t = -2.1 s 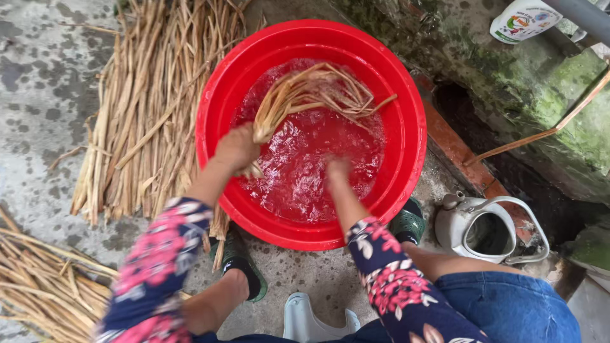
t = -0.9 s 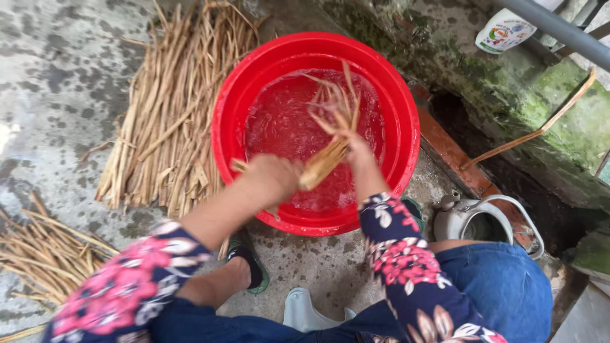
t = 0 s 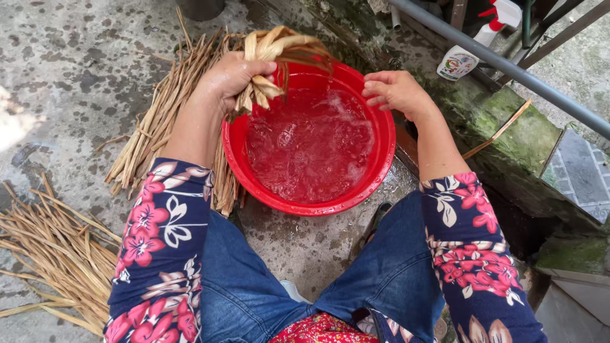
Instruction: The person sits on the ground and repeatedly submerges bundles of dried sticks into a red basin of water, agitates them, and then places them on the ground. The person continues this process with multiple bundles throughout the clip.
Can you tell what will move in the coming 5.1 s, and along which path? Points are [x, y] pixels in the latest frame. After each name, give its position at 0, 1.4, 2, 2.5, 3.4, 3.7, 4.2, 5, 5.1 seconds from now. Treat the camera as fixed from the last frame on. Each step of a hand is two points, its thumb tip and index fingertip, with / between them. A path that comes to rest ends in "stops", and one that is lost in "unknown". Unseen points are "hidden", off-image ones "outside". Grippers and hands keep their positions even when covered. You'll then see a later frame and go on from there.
small bunch of dried stalks: [272, 52] [277, 70] [164, 205] [106, 273] hidden hidden hidden hidden hidden
left hand: [272, 65]/[271, 69] [285, 46]/[286, 49] [96, 154]/[95, 142] [173, 301]/[142, 314] [181, 319]/[154, 340] outside outside [112, 308]/[126, 326] [113, 297]/[125, 313]
right hand: [369, 84]/[367, 81] [377, 98]/[375, 88] [409, 91]/[406, 81] [399, 96]/[397, 85] [289, 119]/[284, 118] [244, 137]/[240, 136] [239, 177]/[237, 181] [183, 241]/[195, 236] [177, 246]/[190, 242]

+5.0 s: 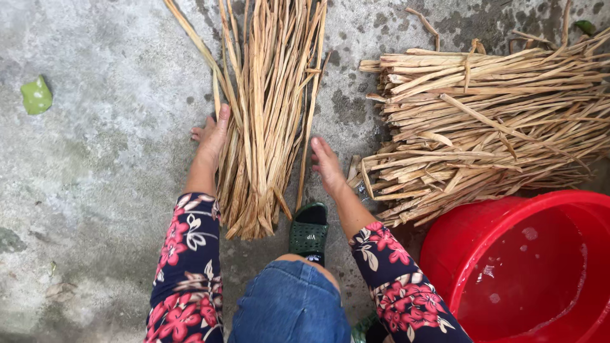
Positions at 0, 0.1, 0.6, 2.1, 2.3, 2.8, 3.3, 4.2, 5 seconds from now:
large bundle of dried stalks: [267, 105] [267, 105] [292, 113] [478, 127] outside outside outside [471, 309] [516, 306]
left hand: [226, 106]/[208, 114] [238, 106]/[220, 111] [295, 134]/[283, 129] [415, 127]/[423, 81] [513, 170]/[517, 119] outside [544, 303]/[556, 278] [415, 243]/[400, 239] [432, 252]/[436, 233]
right hand: [315, 141]/[317, 137] [309, 137]/[310, 135] [300, 142]/[299, 137] [380, 146]/[429, 51] [441, 169]/[541, 82] [565, 308]/outside [506, 305]/[573, 281] [399, 273]/[423, 240] [440, 264]/[458, 242]

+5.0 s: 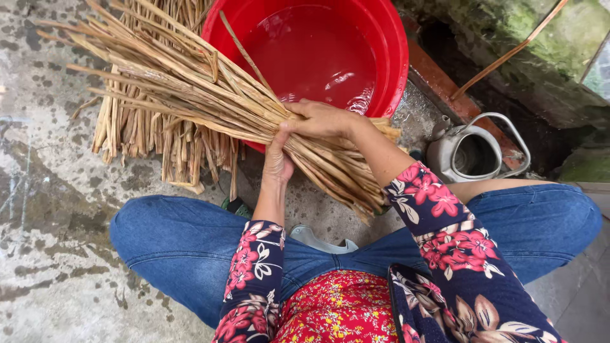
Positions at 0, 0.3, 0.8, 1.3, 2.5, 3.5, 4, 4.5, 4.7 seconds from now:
large bundle of dried stalks: [248, 110] [255, 100] [263, 80] [261, 81] [261, 82] [285, 84] [305, 84] [322, 80] [328, 65]
single dried stalk: hidden hidden hidden hidden [329, 9] [411, 55] [429, 59] [356, 83] [342, 108]
left hand: [284, 132]/[285, 117] [293, 127]/[291, 108] [294, 109]/[297, 91] [296, 109]/[296, 89] [294, 109]/[296, 87] [308, 113]/[314, 88] [322, 113]/[330, 90] [333, 104]/[336, 82] [341, 93]/[347, 67]
right hand: [284, 131]/[283, 105] [297, 107]/[292, 95] [306, 94]/[312, 85] [308, 93]/[313, 88] [342, 72]/[339, 72] [333, 69]/[325, 63] [331, 70]/[336, 64] [376, 84]/[364, 86] [377, 94]/[346, 83]

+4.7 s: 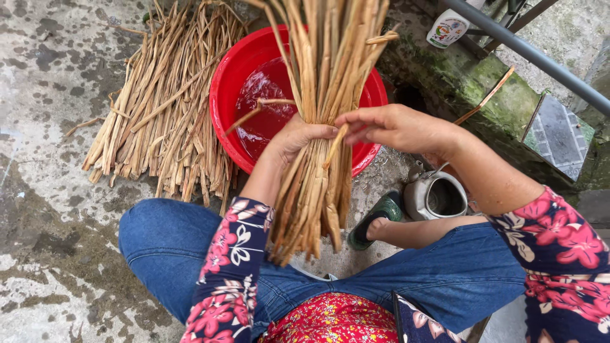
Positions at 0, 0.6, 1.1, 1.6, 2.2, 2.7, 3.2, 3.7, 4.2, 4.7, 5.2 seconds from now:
large bundle of dried stalks: [322, 110] [372, 105] [351, 146] [339, 159] [336, 158] [335, 162] [336, 163] [335, 164] [331, 164] [328, 166] [330, 170]
single dried stalk: [335, 145] [326, 124] [331, 140] [348, 139] [338, 137] [339, 151] [340, 164] [337, 164] [335, 171] [332, 171] [335, 175]
left hand: [333, 133]/[338, 113] [346, 149]/[343, 106] [327, 170]/[324, 148] [345, 166]/[337, 156] [343, 157]/[341, 151] [336, 159]/[331, 156] [344, 160]/[340, 157] [341, 162]/[336, 158] [332, 163]/[333, 158] [337, 167]/[336, 163] [338, 170]/[333, 158]
right hand: [366, 135]/[340, 124] [349, 143]/[350, 129] [329, 151]/[329, 146] [343, 150]/[338, 147] [344, 136]/[339, 128] [333, 157]/[318, 144] [361, 152]/[368, 151] [347, 140]/[355, 134] [332, 153]/[340, 152] [339, 184]/[342, 179] [346, 157]/[353, 157]

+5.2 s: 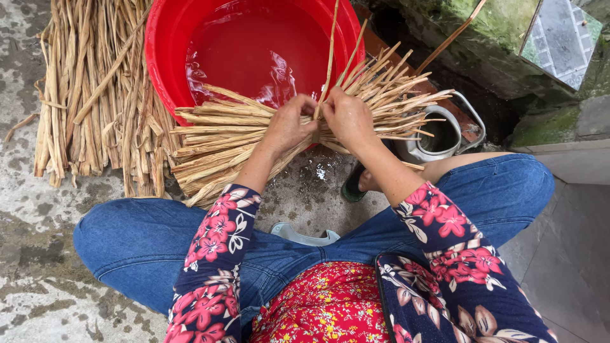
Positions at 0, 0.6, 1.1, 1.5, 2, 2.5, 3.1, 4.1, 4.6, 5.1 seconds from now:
large bundle of dried stalks: [310, 124] [306, 128] [304, 129] [305, 128] [305, 125] [314, 121] [217, 93] [255, 141] [230, 165] [217, 163]
single dried stalk: [316, 129] [312, 128] [311, 129] [310, 130] [311, 123] [293, 138] [261, 166] [296, 205] [287, 217] [281, 210]
left hand: [318, 123]/[311, 110] [305, 125]/[306, 116] [306, 131]/[310, 126] [310, 138]/[304, 130] [301, 133]/[299, 124] [292, 156]/[294, 152] [199, 132]/[183, 71] [204, 126]/[214, 100] [165, 115]/[177, 76] [157, 113]/[162, 68]
right hand: [324, 107]/[332, 106] [313, 136]/[326, 126] [318, 128]/[323, 128] [316, 135]/[316, 131] [311, 137]/[314, 103] [295, 144]/[288, 107] [276, 93]/[239, 17] [341, 73]/[313, 49] [316, 82]/[303, 95] [287, 114]/[263, 142]

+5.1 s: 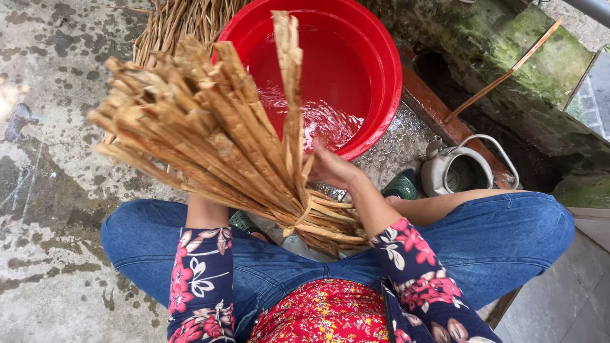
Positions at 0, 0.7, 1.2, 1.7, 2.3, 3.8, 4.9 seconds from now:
large bundle of dried stalks: [248, 167] [302, 146] [306, 146] [327, 141] [332, 148] [332, 179] [299, 178]
single dried stalk: [297, 221] [313, 206] [320, 206] [334, 198] [344, 192] [345, 217] [325, 220]
left hand: [208, 113]/[221, 78] [289, 119]/[280, 98] [287, 142]/[302, 97] [330, 148]/[328, 101] [318, 154]/[318, 113] [338, 162]/[338, 141] [304, 158]/[298, 136]
right hand: [320, 134]/[293, 156] [317, 154]/[339, 53] [313, 148]/[336, 68] [340, 167]/[333, 64] [315, 135]/[321, 89] [294, 138]/[305, 127] [250, 140]/[238, 134]

